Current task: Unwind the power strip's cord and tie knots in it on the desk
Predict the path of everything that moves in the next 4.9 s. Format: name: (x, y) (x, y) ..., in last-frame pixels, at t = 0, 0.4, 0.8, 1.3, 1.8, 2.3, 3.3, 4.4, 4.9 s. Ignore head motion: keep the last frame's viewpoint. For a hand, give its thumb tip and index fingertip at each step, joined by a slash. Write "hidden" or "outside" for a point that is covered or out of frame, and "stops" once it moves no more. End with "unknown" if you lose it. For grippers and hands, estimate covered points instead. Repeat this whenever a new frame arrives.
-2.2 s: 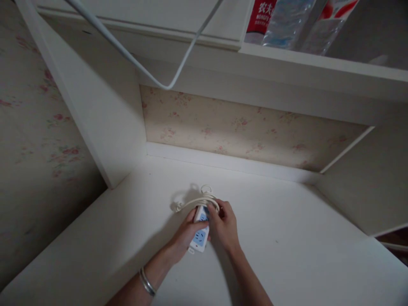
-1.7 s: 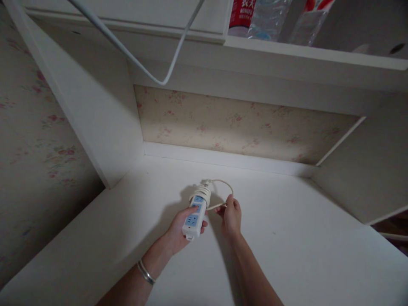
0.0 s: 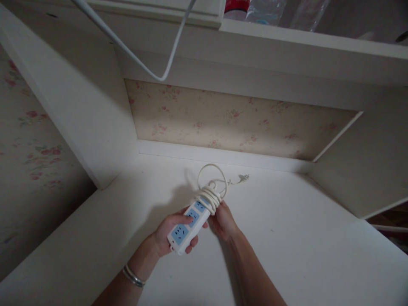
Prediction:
white power strip with blue sockets and cord: (193, 220) (189, 211) (194, 226) (196, 226) (190, 211) (197, 229) (188, 224) (188, 214) (188, 221)
left hand: (193, 217)/(201, 214) (190, 209)/(197, 206) (195, 225)/(204, 221) (197, 228)/(204, 221) (193, 208)/(196, 202) (192, 236)/(204, 222) (187, 229)/(195, 218) (189, 215)/(193, 209) (185, 226)/(197, 214)

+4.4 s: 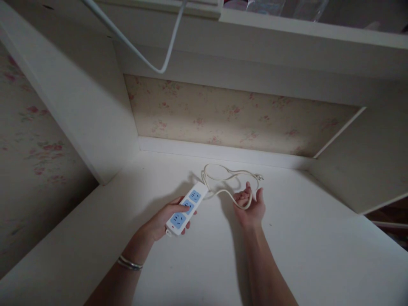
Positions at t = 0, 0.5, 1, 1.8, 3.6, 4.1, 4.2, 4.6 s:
white power strip with blue sockets and cord: (188, 208) (188, 215) (189, 238) (172, 192) (119, 204) (117, 197) (107, 206) (111, 201)
left hand: (189, 209)/(193, 203) (185, 220)/(197, 208) (185, 247)/(198, 230) (178, 194)/(178, 189) (124, 201)/(121, 199) (130, 198)/(128, 192) (144, 200)/(144, 195) (237, 222)/(235, 218)
right hand: (255, 188)/(251, 185) (207, 198)/(202, 199) unknown

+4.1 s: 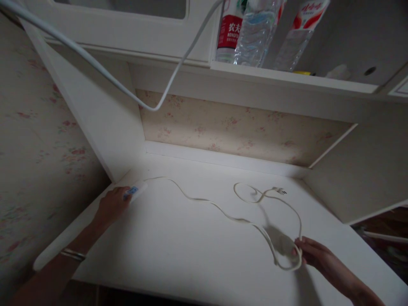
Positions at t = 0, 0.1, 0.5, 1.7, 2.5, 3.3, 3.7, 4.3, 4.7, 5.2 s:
white power strip with blue sockets and cord: (129, 196) (120, 201) (124, 199) (136, 199) (136, 188) (132, 187) (129, 188) (130, 187) (128, 187) (126, 190)
left hand: (137, 196)/(136, 191) (149, 199)/(149, 194) (222, 222)/(223, 218) (167, 196)/(173, 186) (160, 196)/(165, 189) (167, 189)/(170, 189) (163, 189)/(172, 181) (161, 191)/(170, 183) (160, 190)/(168, 184) (168, 190)/(166, 190)
right hand: (297, 242)/(296, 250) (287, 249)/(287, 260) (235, 251)/(237, 258) (258, 229)/(260, 225) (273, 227)/(267, 221) (261, 258)/(257, 259) (289, 247)/(281, 239) (288, 251)/(289, 231) (291, 249)/(286, 230) (246, 230)/(240, 219)

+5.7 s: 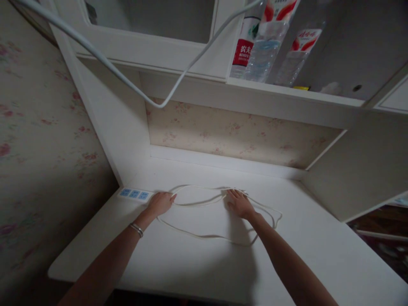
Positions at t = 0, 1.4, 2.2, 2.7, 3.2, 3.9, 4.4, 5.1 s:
white power strip with blue sockets and cord: (136, 196) (127, 201) (119, 201) (104, 206) (111, 205) (116, 204) (114, 205) (115, 208)
left hand: (176, 195)/(171, 202) (186, 197)/(192, 194) (195, 183)/(191, 184) (165, 162)/(164, 166) (185, 176)/(184, 166) (227, 198)/(226, 195) (210, 179)/(211, 184) (211, 189)/(214, 190)

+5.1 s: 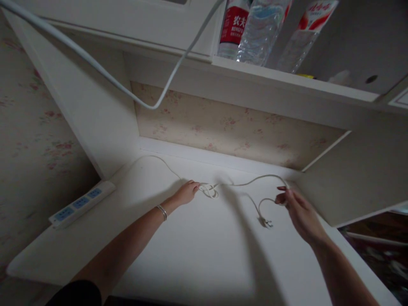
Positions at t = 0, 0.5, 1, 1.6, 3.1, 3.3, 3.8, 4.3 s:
white power strip with blue sockets and cord: (82, 204) (79, 205) (81, 205) (81, 204) (91, 204) (90, 203) (95, 199) (93, 206)
left hand: (198, 187)/(202, 188) (215, 236)/(218, 225) (214, 229)/(216, 236) (190, 208)/(192, 208) (151, 187)/(152, 183) (152, 190)/(149, 184) (156, 198)/(153, 197) (156, 204)/(156, 207)
right hand: (287, 191)/(278, 192) (211, 204)/(210, 199) (260, 199)/(259, 196) (278, 228)/(274, 226) (286, 236)/(291, 237) (286, 232)/(292, 231) (206, 214)/(204, 209) (193, 196)/(193, 187)

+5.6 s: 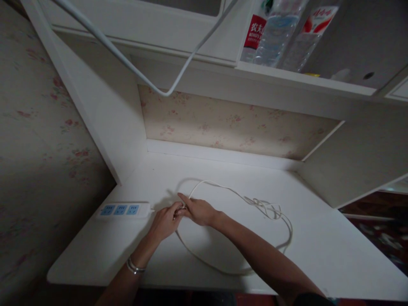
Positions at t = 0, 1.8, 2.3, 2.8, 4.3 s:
white power strip with blue sockets and cord: (123, 210) (115, 227) stops
left hand: (181, 211)/(184, 207) (192, 178)/(185, 187) (190, 175)/(187, 183) (198, 179)/(197, 185) (186, 201)/(191, 204)
right hand: (179, 213)/(179, 194) (317, 193)/(314, 197) unknown

